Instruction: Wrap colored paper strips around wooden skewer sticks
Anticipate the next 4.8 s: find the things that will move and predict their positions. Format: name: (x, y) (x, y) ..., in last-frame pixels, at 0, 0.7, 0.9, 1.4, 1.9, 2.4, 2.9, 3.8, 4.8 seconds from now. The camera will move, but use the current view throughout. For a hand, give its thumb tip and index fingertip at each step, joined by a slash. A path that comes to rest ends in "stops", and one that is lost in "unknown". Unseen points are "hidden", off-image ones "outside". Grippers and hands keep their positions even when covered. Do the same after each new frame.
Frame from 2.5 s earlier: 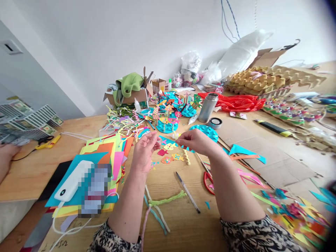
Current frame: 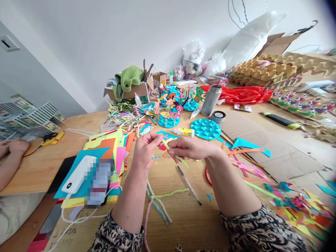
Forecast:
long yellow-green paper strip: (174, 152) (164, 149) (163, 152) (167, 156) (173, 163) (167, 159) (176, 142) (174, 136) (176, 141)
wooden skewer stick: hidden hidden hidden (207, 161) (202, 129) (171, 131) (159, 117) (175, 136) (167, 131)
left hand: (164, 137)/(162, 138) (154, 133)/(152, 133) (154, 133)/(152, 132) (157, 134)/(156, 134) (172, 145)/(174, 148) (169, 141)/(173, 145) (160, 133)/(160, 131) (178, 148)/(176, 138) (168, 138)/(167, 129)
right hand: (169, 153)/(177, 160) (173, 165)/(183, 165) (176, 167)/(185, 165) (197, 149)/(201, 149) (205, 133)/(203, 135) (172, 136)/(170, 138) (166, 135)/(171, 140) (178, 121)/(180, 125) (167, 130)/(170, 132)

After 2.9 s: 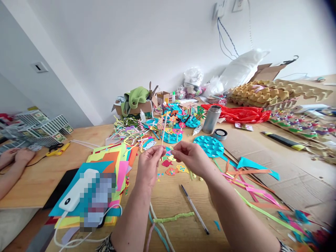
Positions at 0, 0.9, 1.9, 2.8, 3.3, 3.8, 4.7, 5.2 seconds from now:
long yellow-green paper strip: (181, 160) (179, 154) (181, 159) (191, 167) (189, 165) (191, 168) (188, 172) (181, 169)
wooden skewer stick: (164, 134) (179, 153) (171, 148) (173, 146) (173, 146) (173, 146) (170, 150) (168, 150)
left hand: (165, 149)/(164, 148) (182, 166)/(180, 155) (172, 155)/(171, 146) (168, 154)/(173, 143) (170, 153)/(175, 146) (172, 153)/(173, 145) (170, 151)/(168, 151) (168, 151)/(166, 150)
right hand: (170, 152)/(175, 156) (182, 139)/(184, 142) (172, 147)/(174, 148) (173, 145)/(176, 150) (172, 145)/(175, 150) (172, 147)/(175, 151) (167, 153)/(171, 157) (169, 153)/(170, 156)

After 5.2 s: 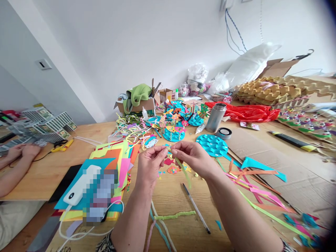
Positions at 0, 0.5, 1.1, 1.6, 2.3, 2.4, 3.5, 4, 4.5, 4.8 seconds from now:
long yellow-green paper strip: (183, 168) (186, 169) (187, 170) (188, 171) (188, 171) (185, 169) (175, 149) (163, 162) (181, 140) (184, 138)
wooden skewer stick: (170, 148) (170, 149) (170, 148) (170, 149) (170, 149) (170, 149) (176, 146) (158, 156) (187, 152) (193, 150)
left hand: (170, 149)/(168, 148) (170, 150)/(169, 150) (170, 151)/(170, 150) (170, 150)/(169, 151) (170, 151)/(170, 151) (170, 150)/(170, 150) (172, 151)/(173, 148) (157, 145)/(156, 148) (166, 146)/(165, 146) (168, 147)/(166, 147)
right hand: (171, 151)/(171, 155) (172, 152)/(173, 158) (169, 149)/(173, 156) (170, 150)/(174, 158) (170, 151)/(174, 159) (170, 150)/(173, 158) (175, 150)/(175, 158) (162, 163)/(160, 159) (179, 150)/(170, 149) (182, 151)/(173, 152)

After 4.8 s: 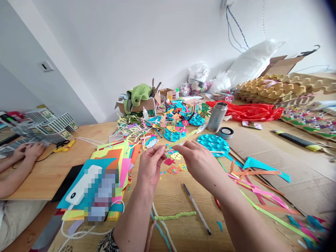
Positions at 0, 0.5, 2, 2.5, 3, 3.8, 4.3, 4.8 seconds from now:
long yellow-green paper strip: (184, 139) (185, 144) (181, 139) (192, 141) (198, 141) (195, 146) (189, 164) (192, 143)
wooden skewer stick: (193, 150) (197, 156) (193, 154) (190, 146) (187, 144) (186, 144) (196, 148) (188, 148)
left hand: (167, 147)/(166, 147) (171, 149)/(170, 149) (172, 157)/(174, 159) (170, 152)/(171, 152) (169, 154)/(173, 153) (168, 151)/(168, 156) (167, 149)/(165, 159) (171, 155)/(171, 151)
right hand: (182, 151)/(173, 152) (175, 151)/(174, 154) (173, 151)/(176, 159) (172, 150)/(171, 155) (175, 147)/(175, 151) (173, 151)/(170, 154) (171, 156)/(169, 159) (170, 152)/(171, 158)

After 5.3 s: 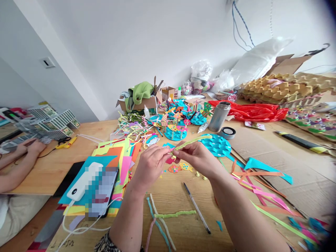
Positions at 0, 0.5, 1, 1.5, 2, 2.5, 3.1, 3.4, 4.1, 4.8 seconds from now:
long yellow-green paper strip: (192, 141) (194, 142) (187, 138) (187, 137) (181, 136) (183, 137) (188, 146) (197, 155) (194, 171) (194, 167)
wooden skewer stick: (189, 145) (190, 144) (190, 141) (189, 142) (186, 149) (186, 145) (186, 143) (189, 139) (191, 139) (196, 136)
left hand: (170, 156)/(173, 153) (170, 155)/(171, 154) (170, 156)/(171, 155) (170, 157)/(173, 157) (170, 157)/(171, 157) (172, 155)/(169, 155) (164, 149)/(162, 150) (168, 155)/(171, 154) (169, 154)/(170, 155) (170, 152)/(173, 149)
right hand: (171, 154)/(173, 161) (172, 153)/(176, 166) (171, 154)/(174, 160) (172, 152)/(177, 160) (171, 152)/(175, 161) (171, 152)/(173, 159) (182, 146)/(176, 148) (182, 137)/(174, 159) (175, 154)/(173, 154) (174, 148)/(179, 154)

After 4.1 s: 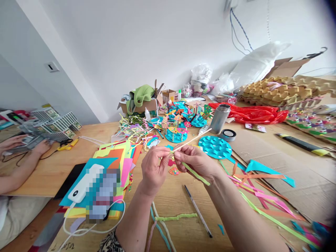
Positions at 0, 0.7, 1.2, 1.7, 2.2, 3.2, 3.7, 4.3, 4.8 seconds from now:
long yellow-green paper strip: (194, 173) (195, 169) (191, 168) (190, 169) (192, 168) (175, 157) (177, 153) (178, 154) (176, 157)
wooden skewer stick: (191, 141) (196, 138) (191, 135) (196, 141) (197, 138) (200, 143) (202, 138) (205, 139) (204, 137)
left hand: (170, 155)/(170, 157) (170, 154)/(174, 151) (166, 153)/(170, 153) (169, 150)/(170, 157) (174, 154)/(173, 148) (173, 153)/(173, 162) (176, 156)/(176, 148) (174, 156)/(179, 151) (176, 158)/(176, 166)

